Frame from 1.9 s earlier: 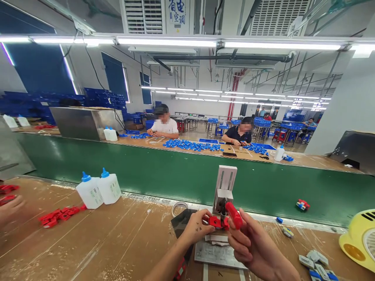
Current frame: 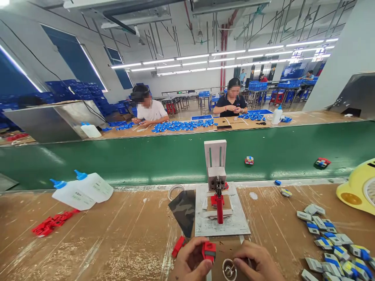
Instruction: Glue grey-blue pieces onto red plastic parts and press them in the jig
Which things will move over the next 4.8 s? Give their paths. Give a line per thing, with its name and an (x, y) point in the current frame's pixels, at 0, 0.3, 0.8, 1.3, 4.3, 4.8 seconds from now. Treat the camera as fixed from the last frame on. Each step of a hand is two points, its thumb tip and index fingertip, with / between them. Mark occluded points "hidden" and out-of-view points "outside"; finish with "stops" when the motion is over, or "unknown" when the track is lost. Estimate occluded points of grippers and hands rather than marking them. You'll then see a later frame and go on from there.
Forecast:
thin wooden glue stick: (232, 268) (238, 261) (239, 255) (222, 260) hidden hidden
red plastic toy body: (209, 252) (205, 245) (211, 256) (214, 260) (215, 268) (219, 264)
grey-blue plastic piece: hidden hidden hidden hidden (227, 268) (224, 252)
left hand: (209, 262)/(208, 245) (205, 254)/(205, 236) (205, 262)/(208, 237) (218, 279)/(217, 250) unknown
right hand: (231, 256)/(228, 265) (240, 247)/(241, 261) (246, 238)/(247, 257) (228, 245)/(227, 259) outside/(212, 260) (220, 263)/(213, 234)

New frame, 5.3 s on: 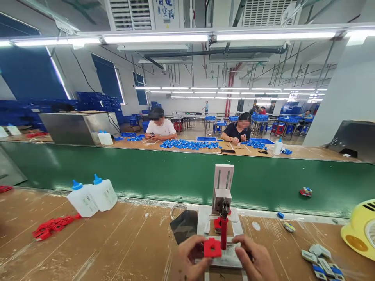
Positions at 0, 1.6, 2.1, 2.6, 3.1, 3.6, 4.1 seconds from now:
red press lever handle: (224, 233) (232, 241) (225, 232) stops
red plastic toy body: (218, 224) (218, 224) (282, 237) (284, 191) stops
red plastic toy body: (212, 248) (218, 220) (221, 218) stops
left hand: (211, 258)/(212, 244) (220, 233)/(224, 228) (180, 271)/(188, 253) unknown
right hand: (229, 249)/(222, 245) (224, 252)/(228, 261) (278, 259)/(280, 269) outside outside (231, 278)/outside outside

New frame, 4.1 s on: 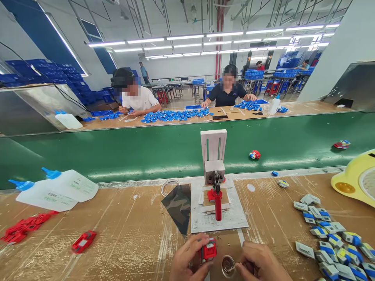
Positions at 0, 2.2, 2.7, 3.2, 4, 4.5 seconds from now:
red press lever handle: (218, 206) (218, 206) (218, 206) (218, 206) (233, 215) (232, 214)
red plastic toy body: (208, 251) (208, 258) (214, 254) (213, 239) (214, 195) (214, 196)
grey-blue plastic piece: hidden (219, 258) (215, 238) hidden hidden hidden
left hand: (209, 264)/(210, 240) (207, 271)/(209, 258) unknown
right hand: (232, 259)/(238, 274) (217, 256)/(219, 256) (216, 255)/(209, 231) (219, 238)/(216, 224) (231, 213)/(240, 232) (227, 210)/(239, 231)

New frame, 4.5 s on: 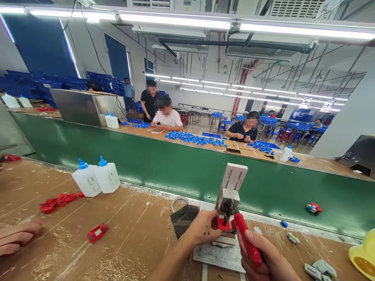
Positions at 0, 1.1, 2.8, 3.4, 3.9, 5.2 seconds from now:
red press lever handle: (247, 239) (243, 246) (229, 182) (234, 167) (229, 170) (238, 178)
left hand: (217, 232)/(220, 230) (220, 231)/(221, 231) (223, 226)/(222, 223) (225, 223)/(225, 220) (222, 223)/(220, 222) (218, 226)/(222, 224)
right hand: (247, 230)/(251, 257) (239, 243)/(241, 259) (243, 188)/(243, 203) (249, 194)/(248, 173) (233, 231)/(225, 220) (247, 173)/(238, 180)

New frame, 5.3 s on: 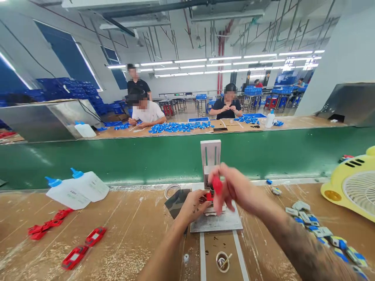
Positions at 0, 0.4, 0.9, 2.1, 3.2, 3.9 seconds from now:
red press lever handle: (217, 186) (218, 207) (214, 205) stops
thin wooden glue stick: (227, 259) (227, 259) hidden (228, 253) (217, 246) (228, 255)
red plastic toy body: (242, 189) (242, 189) hidden (228, 166) stops
red plastic toy body: (75, 257) (75, 257) (75, 257) hidden (211, 245) (208, 249)
left hand: (208, 202)/(212, 200) (208, 203)/(212, 200) (133, 217)/(138, 218) unknown
right hand: (211, 169)/(208, 184) (213, 222)/(208, 228) unknown

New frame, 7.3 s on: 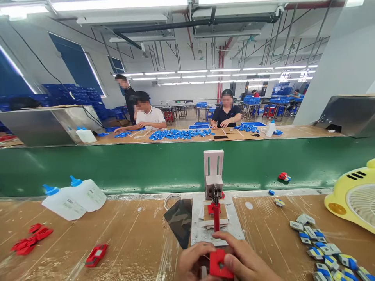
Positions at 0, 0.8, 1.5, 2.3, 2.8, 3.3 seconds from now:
red press lever handle: (216, 217) (226, 215) (223, 230) (221, 229) (215, 216) (215, 218)
red plastic toy body: (211, 209) hidden hidden (240, 193) (254, 188) (254, 188)
red plastic toy body: (220, 264) (215, 206) (215, 209) (211, 209) stops
right hand: (225, 254)/(212, 237) (220, 205)/(230, 223) (211, 232)/(216, 238) (237, 197)/(237, 195) (210, 226)/(208, 219) (231, 275)/(229, 264)

